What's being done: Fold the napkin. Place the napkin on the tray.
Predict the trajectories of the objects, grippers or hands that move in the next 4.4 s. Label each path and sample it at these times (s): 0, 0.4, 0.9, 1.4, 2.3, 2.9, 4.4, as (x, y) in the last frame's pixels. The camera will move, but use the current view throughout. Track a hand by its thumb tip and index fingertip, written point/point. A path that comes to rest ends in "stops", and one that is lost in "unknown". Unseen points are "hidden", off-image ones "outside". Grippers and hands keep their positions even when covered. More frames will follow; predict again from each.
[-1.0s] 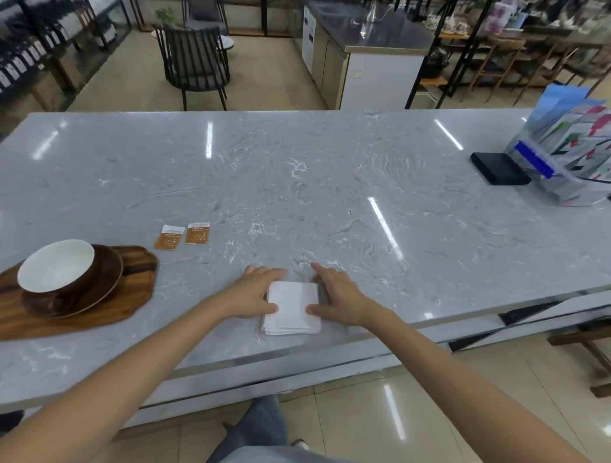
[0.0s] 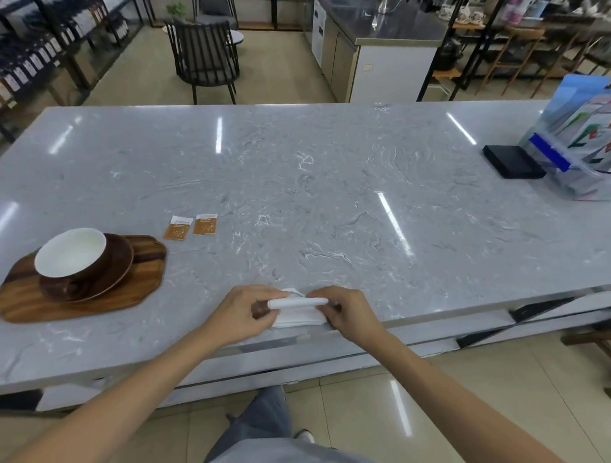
white napkin: (298, 309) (296, 318) (300, 318) (282, 311) (67, 336) outside outside
left hand: (276, 314)/(288, 296) (278, 332)/(288, 313) (294, 331)/(305, 315) (290, 307)/(292, 294) (57, 308)/(55, 302) outside/(1, 258) (14, 260)/(35, 234)
right hand: (323, 302)/(310, 297) (333, 335)/(314, 310) (323, 325)/(311, 310) (305, 320)/(314, 298) (96, 347)/(83, 325) outside outside

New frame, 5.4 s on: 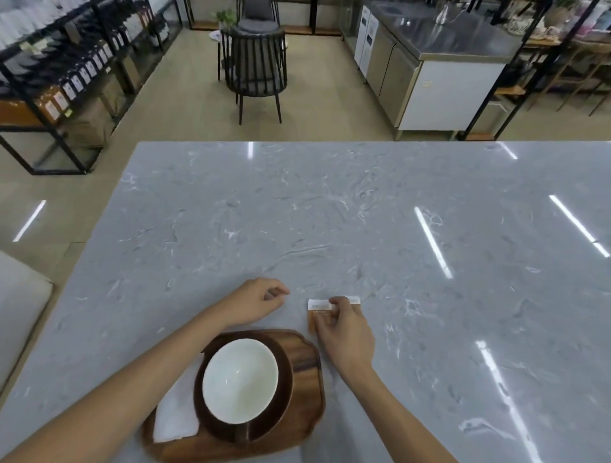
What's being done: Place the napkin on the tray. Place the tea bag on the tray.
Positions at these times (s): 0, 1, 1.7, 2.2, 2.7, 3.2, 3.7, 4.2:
orange and white tea bag: (319, 313) (316, 292) (305, 295) (301, 320) (282, 371) (315, 402) (316, 378) (303, 381)
orange and white tea bag: (352, 305) hidden (348, 312) (337, 320) (299, 375) (330, 409) (330, 381) (312, 380)
left hand: (283, 300)/(288, 295) (312, 292)/(317, 284) (303, 299)/(305, 291) (301, 324)/(302, 313) (291, 388)/(293, 362) (320, 427)/(314, 410) (328, 414)/(323, 397) (320, 428)/(301, 405)
right hand: (320, 313)/(330, 300) (322, 287)/(326, 280) (344, 312)/(360, 295) (340, 310)/(335, 310) (302, 369)/(304, 339) (335, 402)/(336, 382) (333, 368)/(331, 363) (314, 365)/(315, 363)

